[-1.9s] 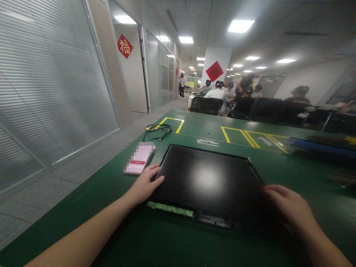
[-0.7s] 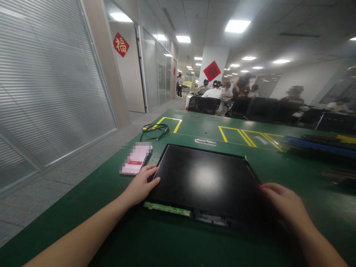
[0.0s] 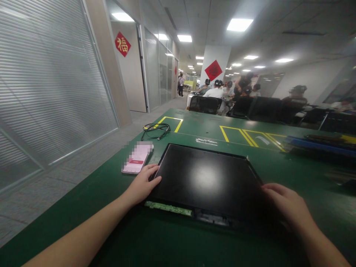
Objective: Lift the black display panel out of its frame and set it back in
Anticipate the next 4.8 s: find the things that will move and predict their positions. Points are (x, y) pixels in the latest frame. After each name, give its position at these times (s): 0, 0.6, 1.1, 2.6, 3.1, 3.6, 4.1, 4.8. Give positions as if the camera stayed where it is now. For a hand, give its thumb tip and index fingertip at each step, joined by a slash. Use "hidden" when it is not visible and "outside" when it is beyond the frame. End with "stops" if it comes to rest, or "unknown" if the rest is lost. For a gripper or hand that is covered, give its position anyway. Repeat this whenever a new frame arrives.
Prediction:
left hand: (161, 176)/(163, 168) (161, 177)/(163, 169) (161, 178)/(162, 169) (156, 199)/(168, 193) (156, 197)/(167, 188) (157, 178)/(164, 175) (153, 175)/(167, 170) (151, 177)/(163, 175)

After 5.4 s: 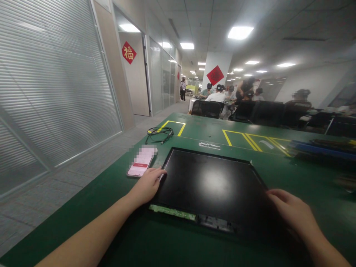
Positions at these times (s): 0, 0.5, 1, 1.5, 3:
left hand: (158, 178)/(167, 174) (158, 177)/(167, 172) (161, 176)/(162, 168) (163, 175)/(160, 167) (167, 169)/(170, 165)

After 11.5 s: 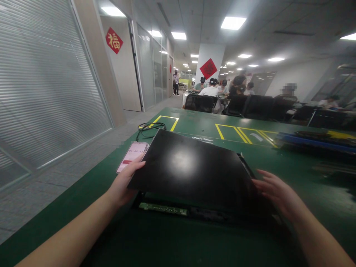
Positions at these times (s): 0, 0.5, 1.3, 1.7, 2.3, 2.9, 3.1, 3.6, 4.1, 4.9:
black display panel: (196, 168) (200, 173) (203, 175) (203, 175) (203, 174) (203, 174) (204, 174) (204, 174) (204, 178) (205, 178)
left hand: (149, 161)/(154, 150) (157, 166)/(160, 154) (158, 168)/(162, 157) (160, 169)/(163, 160) (158, 168)/(162, 158) (158, 168)/(163, 161) (160, 168)/(163, 161) (159, 166)/(161, 160) (157, 172)/(160, 167) (157, 175)/(161, 170)
right hand: (261, 176)/(256, 171) (262, 177)/(258, 174) (260, 180)/(257, 178) (259, 180)/(256, 179) (259, 179)/(255, 182) stops

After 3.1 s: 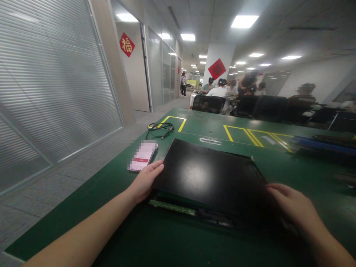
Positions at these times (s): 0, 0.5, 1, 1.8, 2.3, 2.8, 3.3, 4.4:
left hand: (168, 167)/(171, 160) (168, 165)/(170, 160) (166, 171)/(168, 166) (165, 173)/(168, 170) (164, 173)/(168, 169) (163, 173)/(166, 169) (164, 173)/(166, 169) (163, 198)/(172, 182)

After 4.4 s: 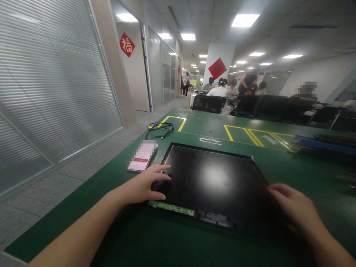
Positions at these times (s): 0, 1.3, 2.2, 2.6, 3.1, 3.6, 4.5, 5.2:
left hand: (163, 198)/(172, 182) (162, 197)/(174, 190) (162, 194)/(168, 172) (159, 199)/(171, 179) (161, 197)/(171, 187) (161, 197)/(170, 185) (159, 174)/(168, 167) (163, 169)/(163, 159)
right hand: (271, 188)/(268, 191) (262, 193)/(255, 188) (267, 190)/(260, 187) (270, 190)/(262, 189) (271, 190)/(266, 191) (273, 195)/(267, 190) (270, 193)/(264, 187) (270, 192)/(264, 188)

